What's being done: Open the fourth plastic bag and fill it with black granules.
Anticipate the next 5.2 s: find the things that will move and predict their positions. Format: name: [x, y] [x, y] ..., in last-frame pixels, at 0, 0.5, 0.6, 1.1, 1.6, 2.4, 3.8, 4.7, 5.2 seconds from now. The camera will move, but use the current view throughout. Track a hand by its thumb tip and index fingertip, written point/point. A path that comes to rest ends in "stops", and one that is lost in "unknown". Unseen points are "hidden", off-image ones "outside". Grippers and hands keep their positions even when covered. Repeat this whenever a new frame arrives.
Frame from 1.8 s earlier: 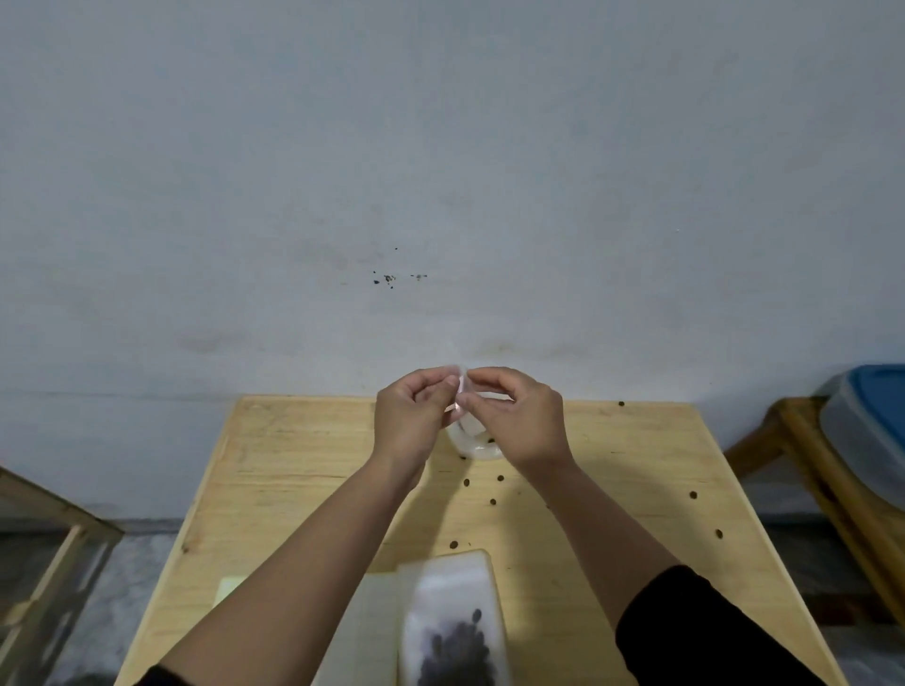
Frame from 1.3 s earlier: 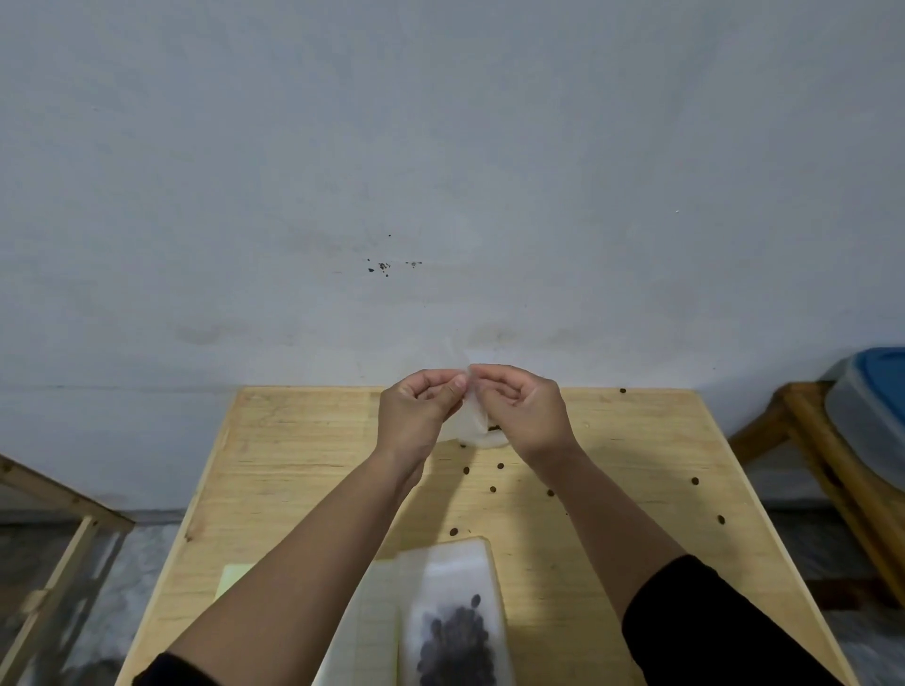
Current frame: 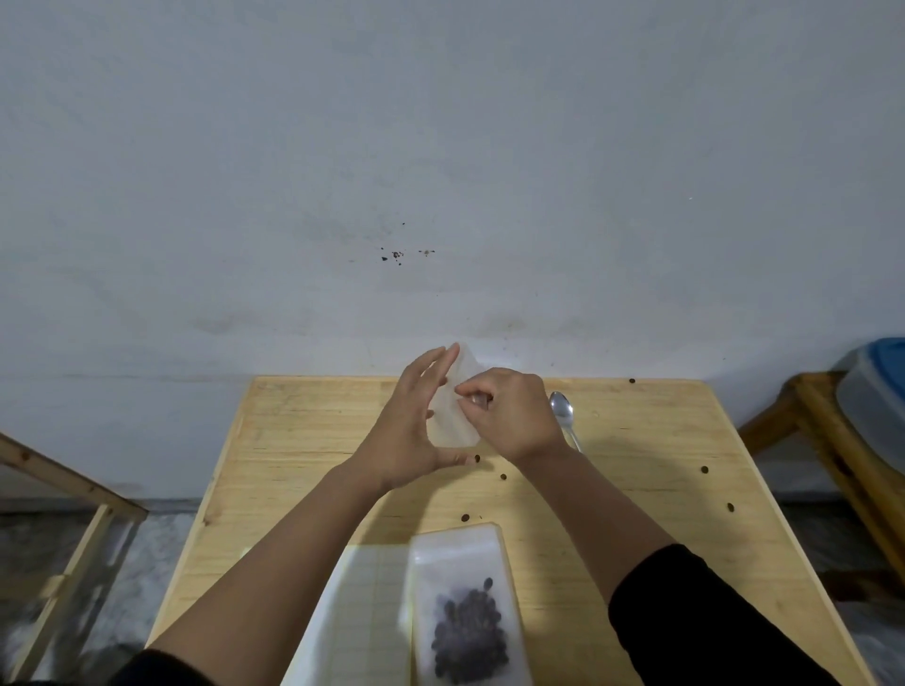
translucent zip pouch: [455, 397] [447, 407] [437, 403] [438, 424] [443, 424] [462, 425] stops
metal spoon: [568, 423] [568, 423] [568, 423] [574, 426] [574, 421] [520, 413] [516, 390] [532, 389] [537, 398]
left hand: [481, 465]/[460, 345] [466, 441]/[451, 378] [469, 433]/[441, 372] [470, 443]/[431, 377] [476, 441]/[438, 376] [492, 433]/[464, 381] [486, 428]/[466, 398] [481, 428]/[463, 394] [485, 431]/[463, 389]
right hand: [461, 394]/[456, 386] [441, 416]/[457, 386] [446, 407]/[451, 390] [574, 449]/[576, 448] [577, 446]/[576, 439] [521, 421]/[520, 437] [532, 403]/[523, 393] [549, 406]/[540, 394] [561, 406]/[545, 401]

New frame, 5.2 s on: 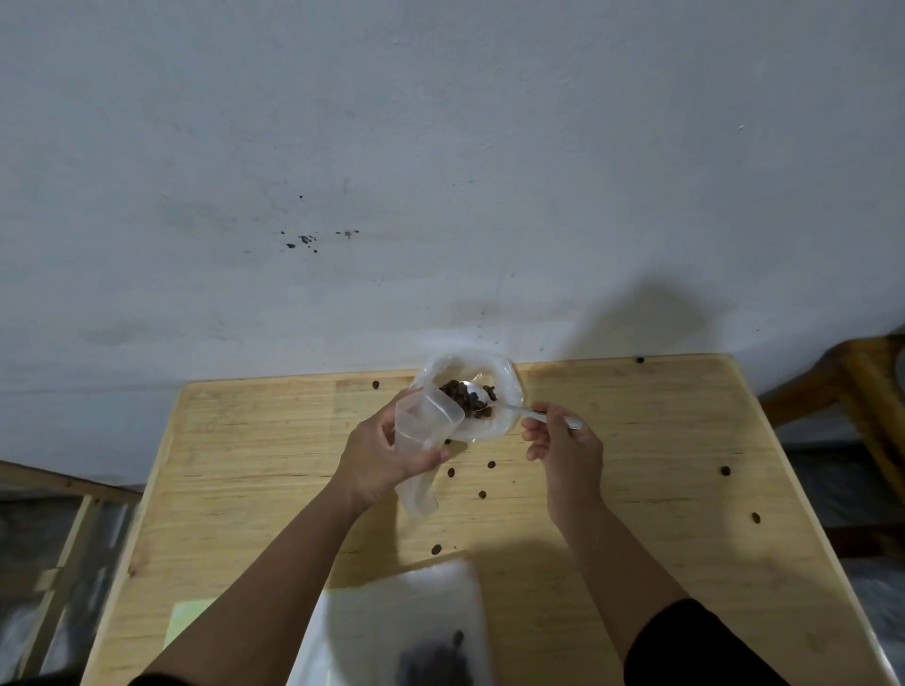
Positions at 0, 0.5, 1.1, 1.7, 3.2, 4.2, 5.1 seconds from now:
metal spoon: [518, 409] [520, 384] [520, 393] [518, 406] [507, 417] stops
left hand: [451, 458]/[428, 396] [452, 453]/[430, 399] [443, 452]/[420, 402] [449, 453]/[424, 402] [454, 456]/[428, 393] [456, 450]/[433, 385] [432, 466]/[413, 408]
right hand: [550, 412]/[530, 406] [571, 378]/[545, 379] [544, 397]/[530, 387] [560, 410]/[539, 406] [520, 436]/[511, 419] [547, 427]/[527, 414] [541, 426]/[522, 416]

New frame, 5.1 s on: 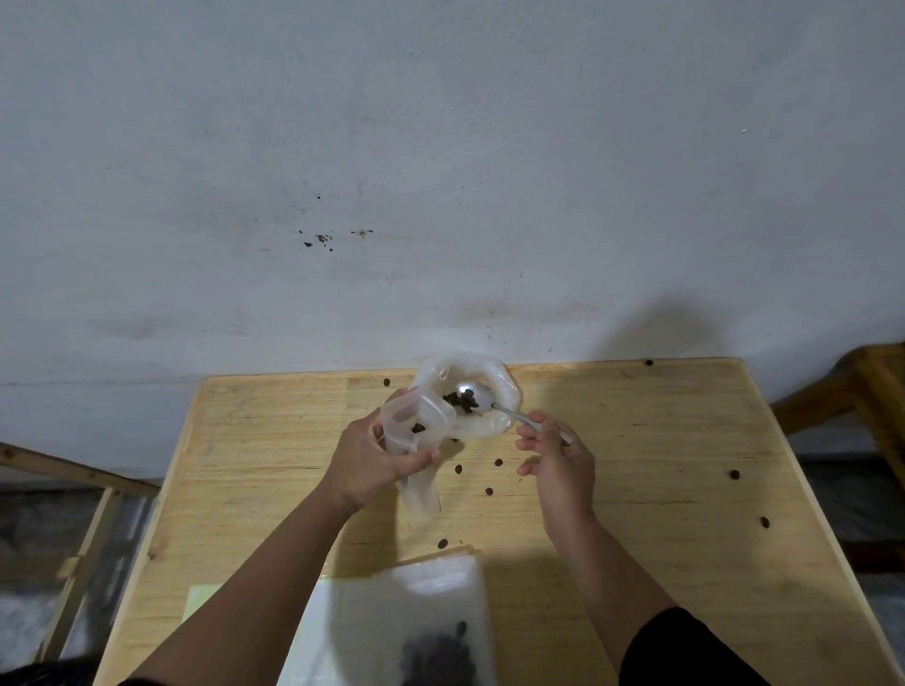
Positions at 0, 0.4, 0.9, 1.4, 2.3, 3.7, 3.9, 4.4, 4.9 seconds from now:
translucent zip pouch: [417, 444] [422, 441] [430, 431] [434, 428] [426, 436] stops
metal spoon: [512, 413] [517, 409] [509, 417] [512, 421] [530, 414] [550, 405] [547, 405] [541, 391] [531, 380]
left hand: [439, 460]/[422, 404] [441, 457]/[426, 398] [452, 445]/[436, 391] [452, 441]/[440, 401] [447, 444]/[430, 400] [461, 451]/[440, 392] [459, 450]/[439, 395] [459, 447]/[437, 388] [453, 446]/[437, 399]
right hand: [548, 425]/[529, 414] [553, 420]/[533, 409] [544, 425]/[525, 416] [544, 426]/[526, 420] [568, 423]/[545, 416] [598, 412]/[572, 406] [594, 411]/[569, 405] [594, 387]/[563, 386] [564, 379]/[544, 371]

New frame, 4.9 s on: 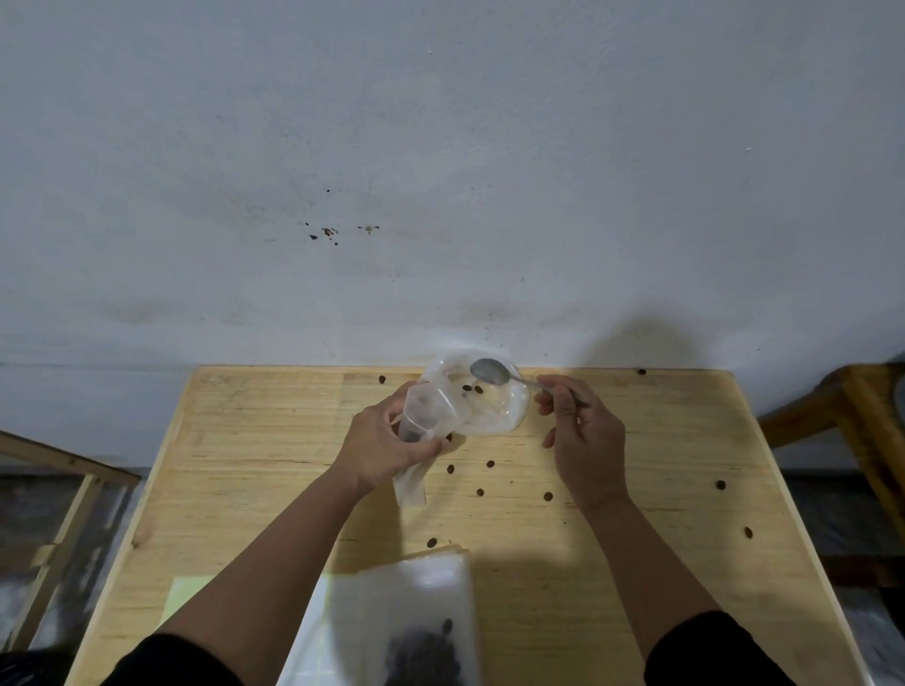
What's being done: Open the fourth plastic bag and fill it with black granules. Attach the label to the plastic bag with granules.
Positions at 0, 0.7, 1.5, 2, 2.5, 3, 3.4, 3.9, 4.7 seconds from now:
translucent zip pouch: [421, 436] [421, 436] [423, 437] [422, 438] [423, 438] [418, 434] [404, 437] [397, 452] [386, 481]
metal spoon: [527, 383] [532, 395] [522, 414] [544, 411] [550, 401] [494, 401] [567, 399] [567, 434] [559, 453]
left hand: [447, 445]/[432, 398] [457, 448]/[436, 388] [456, 449]/[434, 390] [456, 448]/[434, 388] [456, 448]/[436, 389] [447, 444]/[420, 375] [425, 420]/[415, 397] [408, 431]/[397, 402] [350, 392]/[323, 353]
right hand: [561, 384]/[541, 375] [559, 392]/[539, 387] [562, 415]/[538, 410] [595, 414]/[566, 411] [605, 405]/[572, 401] [533, 390]/[512, 390] [595, 432]/[587, 415] [583, 466]/[579, 460] [435, 394]/[443, 382]

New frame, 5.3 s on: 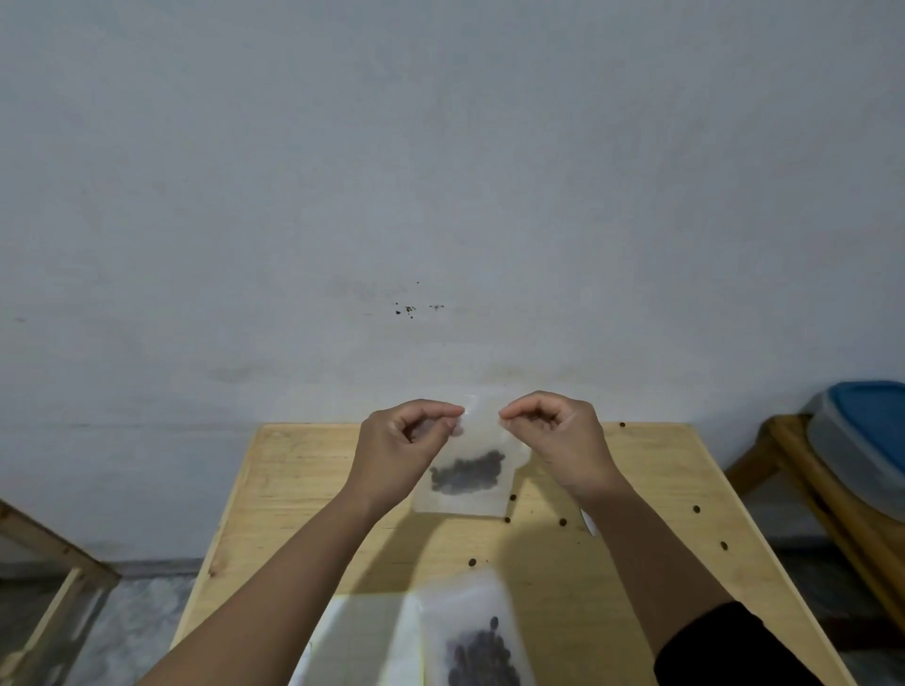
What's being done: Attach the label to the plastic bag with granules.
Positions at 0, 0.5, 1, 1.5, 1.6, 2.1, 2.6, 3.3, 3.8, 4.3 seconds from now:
translucent zip pouch: [471, 457] [475, 464] [474, 476] [472, 498] [468, 508] [361, 528] [169, 613] [117, 675] [133, 656] [130, 649]
small white label: hidden hidden hidden hidden hidden hidden hidden hidden [225, 616] [154, 600]
left hand: [450, 419]/[463, 411] [472, 419]/[478, 412] [471, 415]/[475, 404] [456, 448]/[469, 430] [450, 460]/[464, 439] [354, 499]/[353, 463] [175, 582]/[173, 544] [127, 639]/[134, 599] [145, 619]/[155, 575] [120, 588]/[148, 571]
right hand: [505, 419]/[499, 417] [485, 424]/[483, 419] [482, 419]/[483, 416] [482, 443]/[481, 427] [478, 455]/[477, 438] [368, 474]/[365, 458] [288, 585]/[279, 574] outside [237, 618]/[240, 623] [175, 593]/[169, 601]

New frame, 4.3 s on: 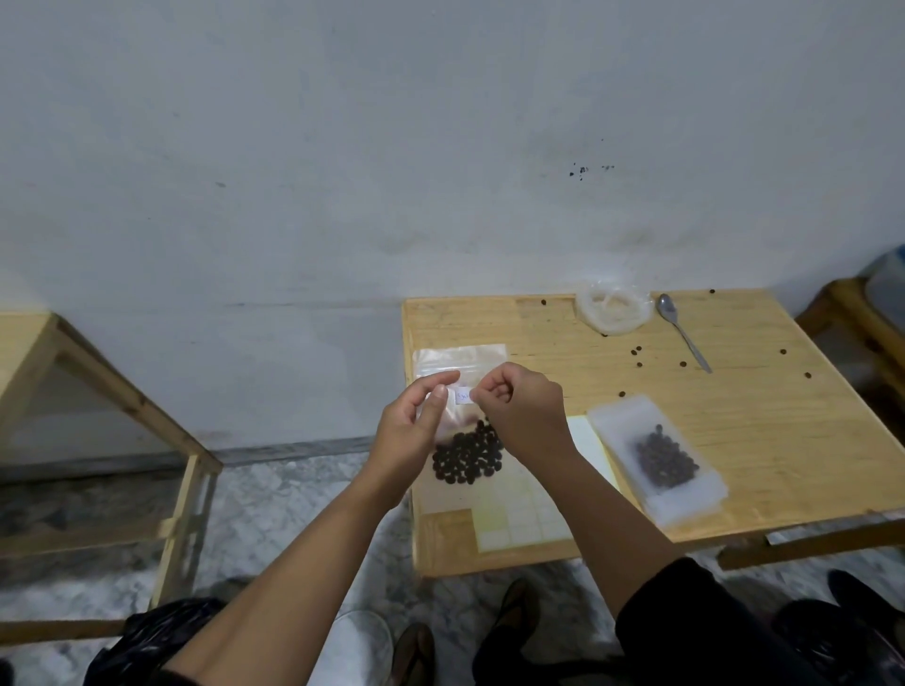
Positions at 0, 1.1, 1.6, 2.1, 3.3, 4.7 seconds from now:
translucent zip pouch: [464, 426] [472, 417] [473, 422] [494, 396] [475, 356] [475, 358]
small white label: [465, 395] [462, 385] [471, 385] [491, 365] [471, 336] [471, 338]
translucent zip pouch of dark granules: [659, 457] [659, 457] [659, 457] [659, 457] [659, 457] [590, 419]
left hand: [446, 384]/[464, 371] [461, 379]/[465, 361] [449, 372]/[464, 357] [483, 379]/[478, 356] [497, 378]/[491, 351] [568, 365]/[559, 343]
right hand: [481, 389]/[480, 394] [463, 394]/[466, 390] [497, 387]/[486, 378] [515, 375]/[514, 361] [542, 386]/[549, 357] [625, 398]/[616, 388]

